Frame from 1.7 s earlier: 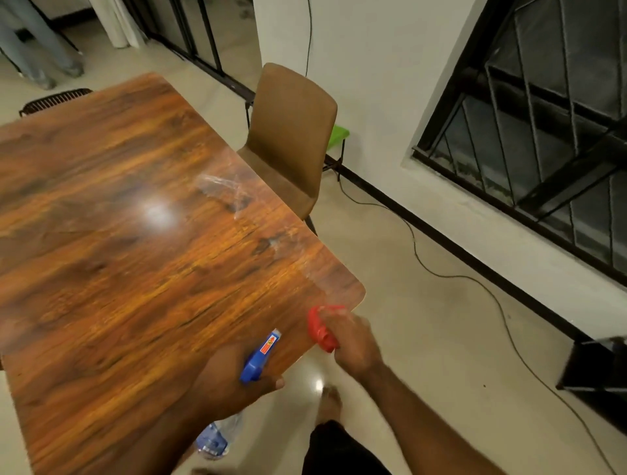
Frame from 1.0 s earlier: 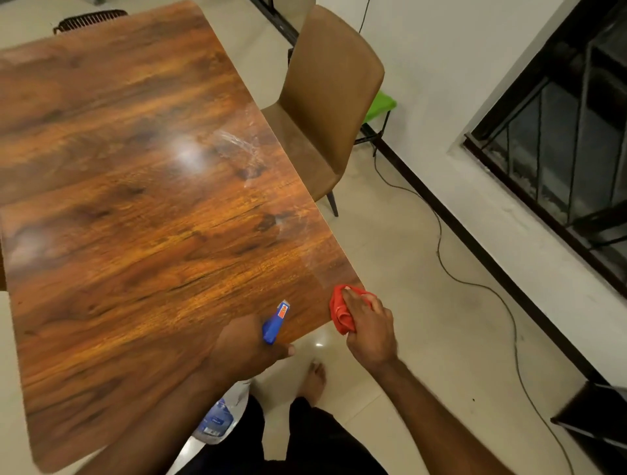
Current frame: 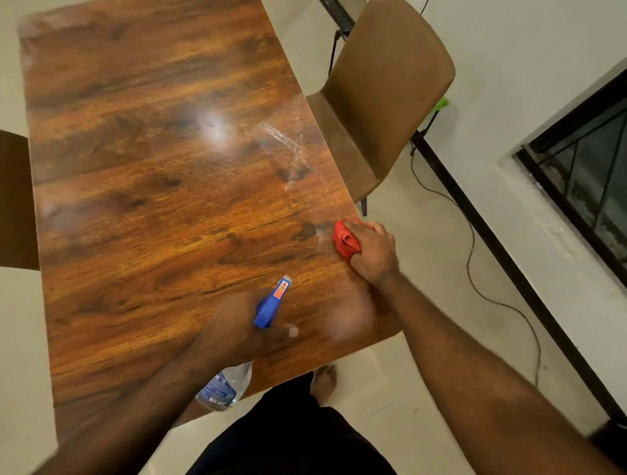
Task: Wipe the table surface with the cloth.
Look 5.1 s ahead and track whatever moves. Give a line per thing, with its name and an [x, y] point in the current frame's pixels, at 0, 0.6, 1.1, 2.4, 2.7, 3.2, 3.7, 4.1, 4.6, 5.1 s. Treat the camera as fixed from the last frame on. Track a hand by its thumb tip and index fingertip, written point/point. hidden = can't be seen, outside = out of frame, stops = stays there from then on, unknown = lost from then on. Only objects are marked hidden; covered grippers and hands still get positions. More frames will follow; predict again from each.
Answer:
red cloth: [346, 239] [333, 273] [309, 263] [234, 161] [252, 119] [287, 152] [334, 234] [337, 211] [298, 120] [282, 91]
clear spray bottle with blue trigger head: [243, 351] [228, 311] [228, 287] [244, 211] [240, 198] [258, 212] [282, 249] [307, 251] [316, 167] [333, 147]
left hand: [299, 324]/[272, 318] [283, 283]/[251, 280] [279, 257]/[250, 256] [268, 179]/[249, 188] [262, 166]/[243, 177] [280, 180]/[261, 186] [307, 211]/[288, 221] [333, 209]/[310, 220] [332, 138]/[312, 151] [340, 115]/[322, 136]
right hand: [355, 259]/[346, 222] [344, 302]/[328, 255] [323, 289]/[298, 247] [239, 178]/[228, 140] [255, 134]/[255, 98] [299, 163]/[287, 129] [351, 256]/[322, 218] [351, 226]/[326, 198] [310, 126]/[289, 106] [296, 101]/[274, 75]

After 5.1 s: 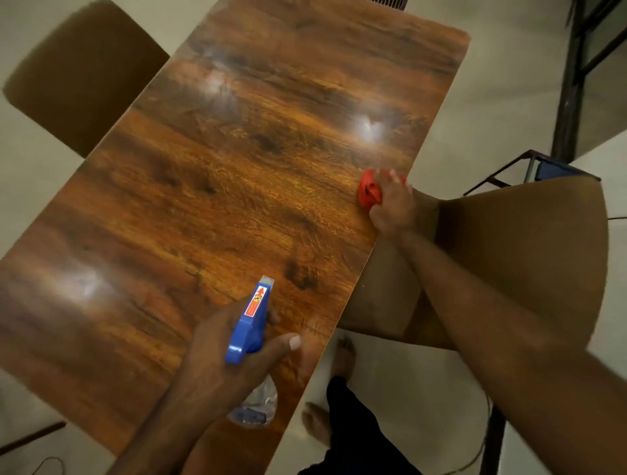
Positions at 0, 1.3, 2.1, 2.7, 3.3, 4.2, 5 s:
red cloth: [371, 190] [422, 243] [399, 205] [417, 163] [447, 91] [411, 100] [399, 125]
clear spray bottle with blue trigger head: [249, 367] [326, 340] [371, 208] [392, 156] [419, 97] [401, 110] [353, 212]
left hand: [298, 339]/[273, 329] [382, 305]/[344, 310] [418, 195]/[389, 190] [438, 146]/[407, 143] [464, 86]/[439, 84] [442, 96]/[413, 99] [398, 192]/[372, 191]
right hand: [375, 210]/[378, 170] [410, 245]/[422, 234] [388, 211]/[409, 201] [404, 167]/[418, 161] [435, 98]/[454, 88] [426, 122]/[404, 91] [405, 147]/[398, 113]

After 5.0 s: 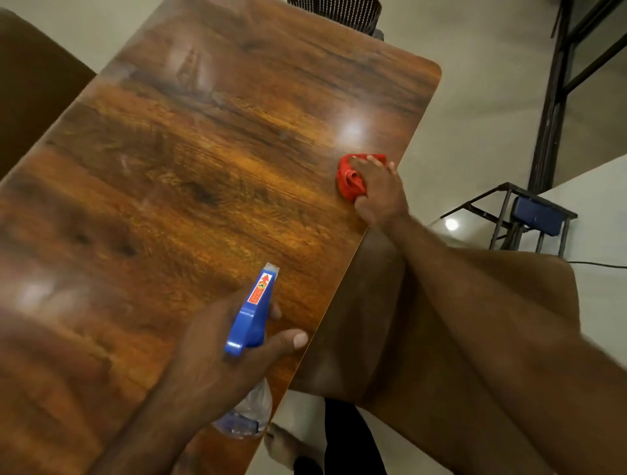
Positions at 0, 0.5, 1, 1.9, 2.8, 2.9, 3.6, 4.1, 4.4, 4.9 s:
red cloth: [354, 176] [308, 277] [263, 404] [273, 399] [225, 453] outside outside outside outside outside
clear spray bottle with blue trigger head: [245, 366] outside outside outside outside outside outside outside outside outside
left hand: [310, 333]/[281, 321] outside/[203, 473] outside outside outside outside outside outside outside outside
right hand: [360, 204]/[353, 161] [319, 303]/[306, 255] [270, 431]/[247, 389] [255, 426]/[295, 383] outside/[224, 425] outside outside outside outside outside

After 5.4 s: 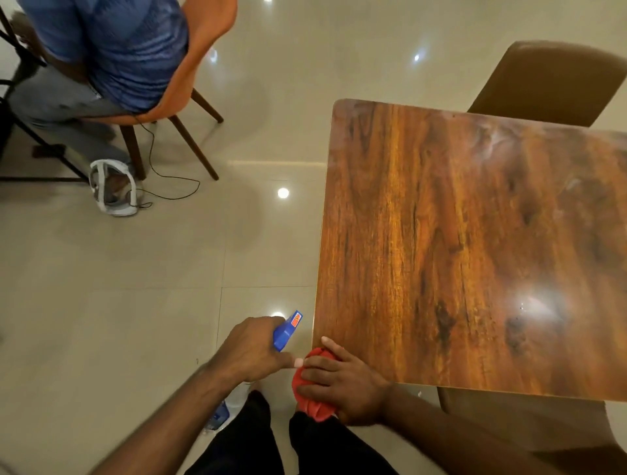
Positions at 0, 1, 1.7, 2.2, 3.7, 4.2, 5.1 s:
red cloth: [315, 385] [315, 232] [308, 229] [316, 144] [321, 152] [353, 92] [400, 106]
clear spray bottle with blue trigger head: [247, 377] [244, 258] [239, 213] [247, 154] [266, 92] [269, 57] [319, 18]
left hand: [308, 359]/[278, 345] [296, 252]/[273, 239] [293, 212]/[273, 197] [293, 159]/[278, 150] [304, 99]/[291, 94] [302, 69]/[295, 60] [349, 29]/[343, 37]
right hand: [331, 412]/[301, 387] [324, 244]/[307, 224] [309, 252]/[299, 229] [319, 158]/[312, 135] [323, 168]/[314, 150] [356, 101]/[355, 92] [384, 118]/[416, 100]

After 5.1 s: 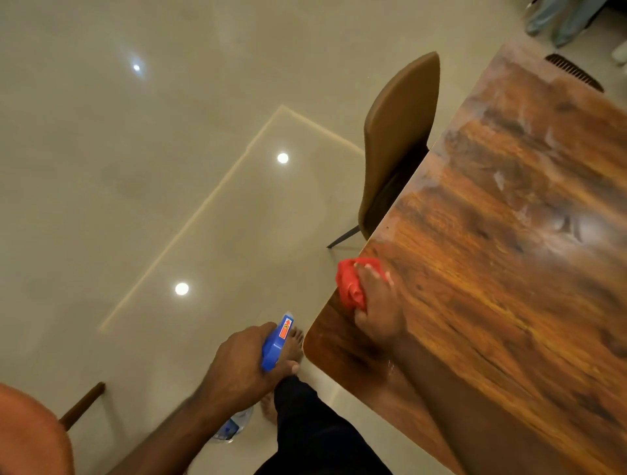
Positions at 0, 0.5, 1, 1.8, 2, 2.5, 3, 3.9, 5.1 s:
red cloth: [355, 281] [426, 306] [373, 233] [352, 247] [377, 214] [407, 292] [394, 209] [472, 223] [493, 207]
clear spray bottle with blue trigger head: [251, 386] [285, 315] [285, 290] [292, 217] [294, 201] [302, 181] [330, 156] [381, 117] [417, 92]
left hand: [308, 363]/[283, 347] [351, 325]/[331, 305] [339, 291]/[318, 273] [344, 229]/[335, 213] [342, 217]/[332, 198] [351, 204]/[338, 186] [377, 176]/[366, 168] [425, 143]/[409, 129] [452, 121]/[441, 114]
right hand: [356, 307]/[362, 261] [422, 338]/[437, 297] [369, 259]/[372, 223] [348, 260]/[348, 233] [370, 232]/[376, 199] [384, 307]/[422, 294] [378, 223]/[406, 197] [453, 236]/[488, 222] [470, 209]/[506, 210]

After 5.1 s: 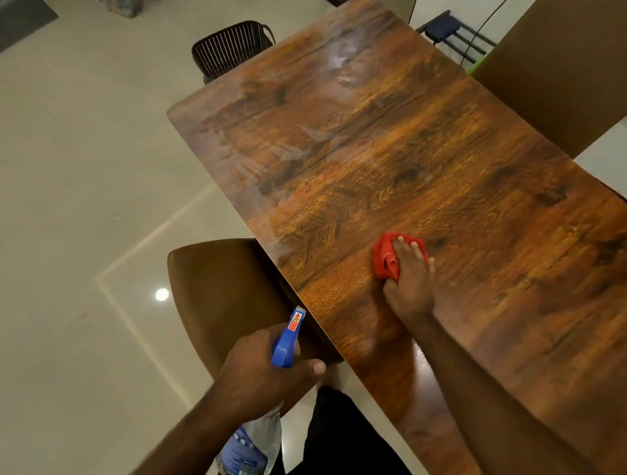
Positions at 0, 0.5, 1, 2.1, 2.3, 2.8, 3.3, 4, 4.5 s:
red cloth: [393, 257] [312, 291] [258, 242] [224, 180] [234, 195] [342, 212] [346, 144] [402, 151] [396, 106]
clear spray bottle with blue trigger head: [265, 402] [183, 374] [121, 329] [93, 206] [107, 189] [143, 160] [162, 147] [210, 126] [203, 106]
left hand: [323, 356]/[298, 351] [244, 337]/[222, 333] [187, 305]/[162, 298] [152, 198]/[148, 191] [164, 189]/[162, 181] [194, 173]/[181, 161] [207, 157]/[209, 148] [250, 132]/[246, 128] [243, 110]/[234, 107]
right hand: [390, 287]/[398, 241] [317, 322]/[309, 277] [266, 270]/[258, 225] [208, 198]/[227, 165] [229, 218]/[235, 179] [321, 227]/[359, 213] [326, 160]/[358, 142] [383, 161]/[419, 152] [388, 123]/[413, 102]

